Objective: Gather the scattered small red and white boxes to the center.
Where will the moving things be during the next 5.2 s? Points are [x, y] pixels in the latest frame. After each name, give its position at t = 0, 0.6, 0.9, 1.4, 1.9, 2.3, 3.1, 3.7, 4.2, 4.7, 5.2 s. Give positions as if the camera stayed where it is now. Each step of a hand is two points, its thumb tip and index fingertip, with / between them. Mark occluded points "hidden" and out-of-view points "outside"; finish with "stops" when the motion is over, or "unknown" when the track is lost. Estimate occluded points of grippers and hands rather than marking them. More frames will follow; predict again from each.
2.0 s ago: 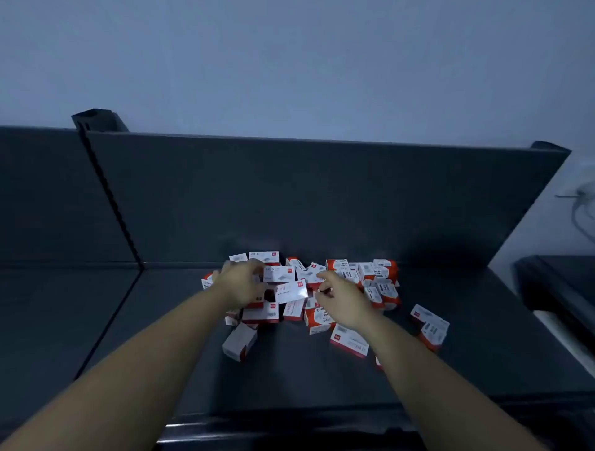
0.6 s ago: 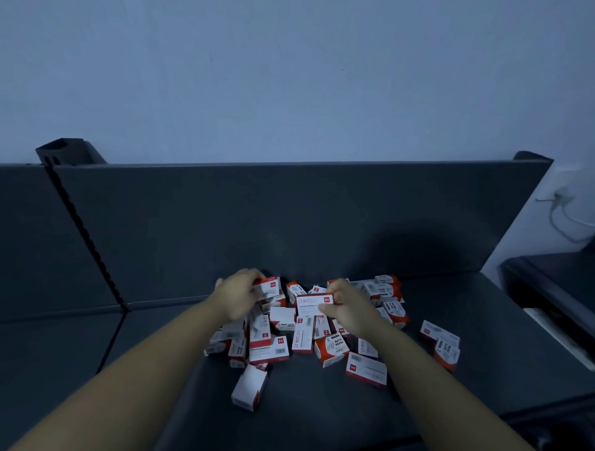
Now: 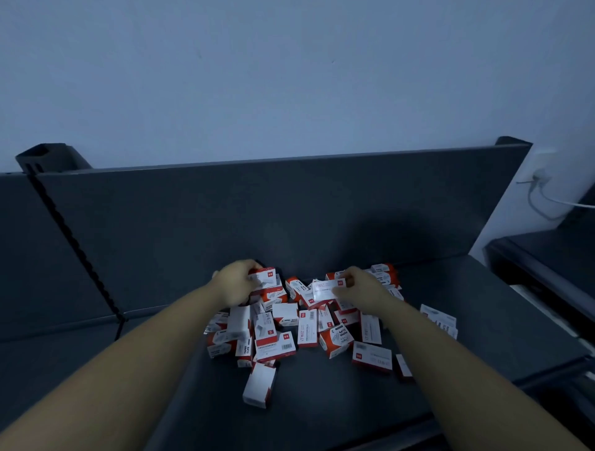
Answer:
stack of small red and white boxes: [263, 278] [271, 281] [269, 283] [270, 285] [276, 290] [272, 294] [175, 306] outside outside outside outside
stack of small red and white boxes: [328, 289] [319, 290] [316, 293] [314, 291] [312, 289] [319, 294] [258, 304] [102, 375] outside outside outside
left hand: [260, 278]/[263, 275] [263, 284]/[268, 261] [272, 291]/[268, 272] [264, 292]/[269, 273] [276, 298]/[276, 272] [276, 299]/[271, 283] [175, 318]/[171, 297] outside outside outside outside
right hand: [335, 287]/[338, 276] [316, 294]/[313, 278] [309, 305]/[303, 280] [278, 296]/[277, 275] [299, 299]/[298, 271] [321, 307]/[321, 283] [255, 322]/[261, 305] [100, 401]/[120, 364] outside outside outside

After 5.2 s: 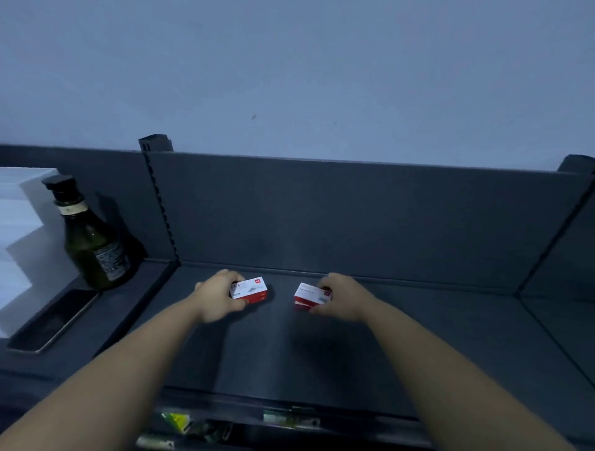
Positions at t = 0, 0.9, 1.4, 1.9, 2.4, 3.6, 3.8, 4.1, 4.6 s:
stack of small red and white boxes: [249, 289] [230, 306] [229, 309] [229, 309] [229, 309] hidden hidden hidden hidden
stack of small red and white boxes: [311, 297] [271, 310] [274, 311] [274, 311] [274, 311] hidden hidden hidden hidden
left hand: [246, 302]/[246, 287] [232, 314]/[231, 299] [254, 258]/[253, 240] [321, 260]/[313, 246] [440, 283]/[419, 264] outside outside outside outside
right hand: [310, 311]/[323, 300] [271, 323]/[280, 296] [328, 286]/[337, 266] [404, 290]/[408, 263] [525, 313]/[513, 279] outside outside outside outside

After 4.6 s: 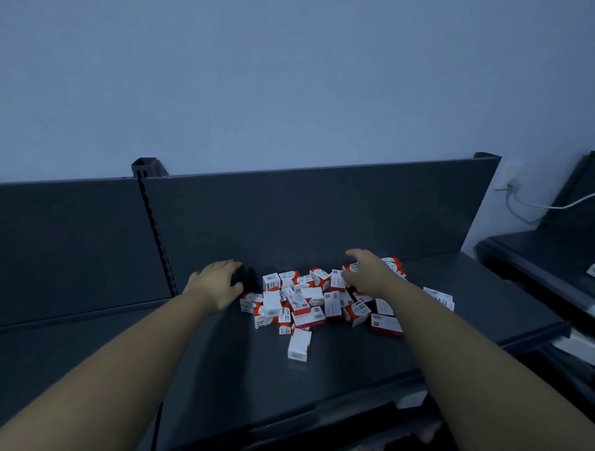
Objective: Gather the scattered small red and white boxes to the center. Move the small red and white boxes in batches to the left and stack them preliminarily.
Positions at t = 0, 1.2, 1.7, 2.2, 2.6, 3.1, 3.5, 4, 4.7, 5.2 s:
stack of small red and white boxes: hidden [344, 279] [362, 287] [362, 288] [364, 275] [360, 273] [363, 273] [347, 278] [350, 282] [333, 282]
stack of small red and white boxes: [425, 329] [425, 329] [425, 329] [425, 329] [425, 329] [425, 329] [425, 329] [425, 329] [413, 316] [366, 292]
left hand: [240, 282]/[238, 259] [344, 277]/[346, 267] [353, 286]/[371, 274] [359, 283]/[366, 276] [365, 287]/[365, 274] [362, 285]/[355, 273] [366, 273]/[359, 271] [345, 279]/[340, 274] [349, 281]/[343, 278] [333, 282]/[327, 279]
right hand: [344, 272]/[348, 250] [377, 285]/[370, 281] [378, 300]/[385, 285] [379, 300]/[385, 288] [385, 275]/[384, 266] [366, 280]/[360, 265] [364, 281]/[357, 268] [400, 294]/[392, 290] [422, 324]/[409, 314] [373, 293]/[357, 279]

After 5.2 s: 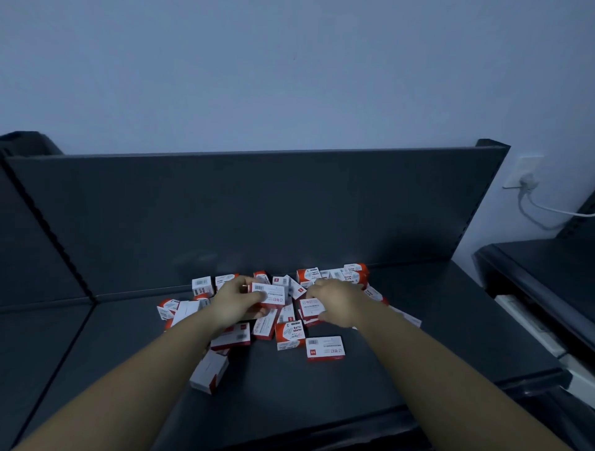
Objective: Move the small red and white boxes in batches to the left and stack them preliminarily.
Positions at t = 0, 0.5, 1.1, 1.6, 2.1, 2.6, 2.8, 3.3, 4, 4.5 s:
stack of small red and white boxes: [268, 295] [258, 302] [257, 299] [210, 279] [74, 298] outside outside outside outside outside
stack of small red and white boxes: [312, 309] [311, 309] [310, 303] [280, 279] [155, 297] [40, 315] outside outside outside outside
left hand: [267, 296]/[263, 290] [253, 298]/[249, 287] [258, 307]/[256, 283] [214, 288]/[207, 271] [84, 309]/[89, 287] outside outside outside outside outside
right hand: [320, 311]/[306, 291] [317, 318]/[306, 295] [309, 313]/[303, 290] [275, 292]/[274, 273] [150, 310]/[158, 291] [30, 339]/[53, 311] outside/[0, 321] outside outside outside

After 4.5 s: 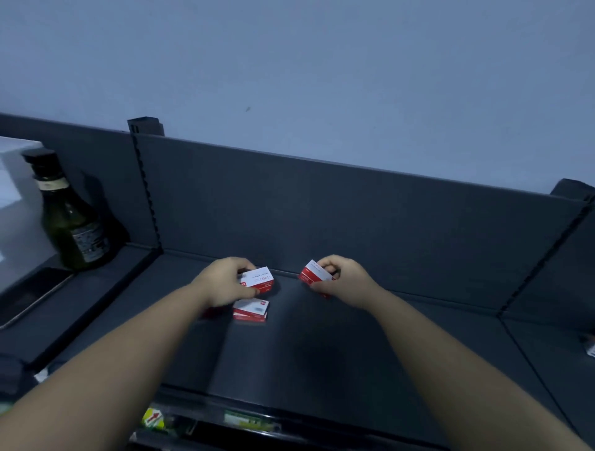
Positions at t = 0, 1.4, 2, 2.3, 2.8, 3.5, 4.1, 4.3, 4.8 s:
stack of small red and white boxes: [257, 279] [200, 279] [214, 277] [213, 281] [215, 284] [215, 284] hidden hidden hidden
stack of small red and white boxes: [315, 273] [251, 282] [246, 284] [246, 288] [249, 289] [249, 289] [249, 289] hidden hidden
left hand: [257, 294]/[257, 280] [205, 292]/[205, 280] [215, 289]/[223, 275] [224, 276]/[229, 271] [254, 260]/[260, 248] [363, 312]/[361, 289] [436, 325]/[434, 300] [465, 336]/[462, 312] [565, 343]/[550, 316]
right hand: [314, 288]/[315, 273] [245, 293]/[252, 275] [247, 290]/[249, 278] [246, 285]/[250, 277] [301, 275]/[314, 266] [428, 321]/[430, 300] [504, 346]/[506, 317] [538, 363]/[538, 333] outside

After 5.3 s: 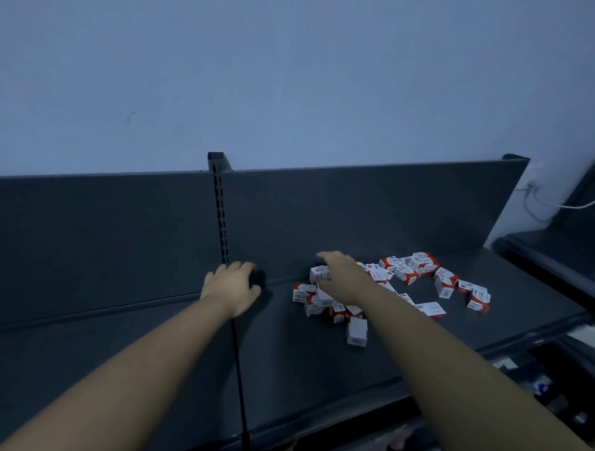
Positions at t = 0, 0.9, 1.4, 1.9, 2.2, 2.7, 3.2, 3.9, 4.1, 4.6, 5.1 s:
small red and white box: hidden [379, 295] [379, 295] [379, 295] [378, 289] [382, 286] [397, 278] [388, 281] [391, 280] [372, 264] [360, 266]
small red and white box: hidden [381, 271] [381, 271] [378, 272] [377, 271] [383, 267] [398, 258] [390, 278] [391, 278] [371, 262] [359, 264]
small red and white box: hidden [387, 270] [387, 270] [387, 270] [387, 270] [387, 270] [387, 270] [387, 270] [387, 270] [384, 269] [377, 260]
left hand: [257, 282]/[254, 262] [342, 269]/[331, 256] [343, 267]/[334, 256] [374, 286]/[363, 282] [390, 289]/[363, 276] [388, 286]/[369, 279] [399, 283]/[390, 271] [393, 286]/[383, 274] [397, 287]/[385, 267] [377, 266]/[366, 257] [370, 270]/[357, 263]
right hand: [319, 277]/[318, 251] [401, 270]/[392, 252] [395, 279]/[383, 263] [390, 277]/[374, 262] [389, 281]/[367, 268] [388, 277]/[382, 275] [404, 266]/[397, 246] [399, 274]/[388, 263] [407, 263]/[396, 256] [388, 268]/[381, 263] [373, 268]/[379, 259]

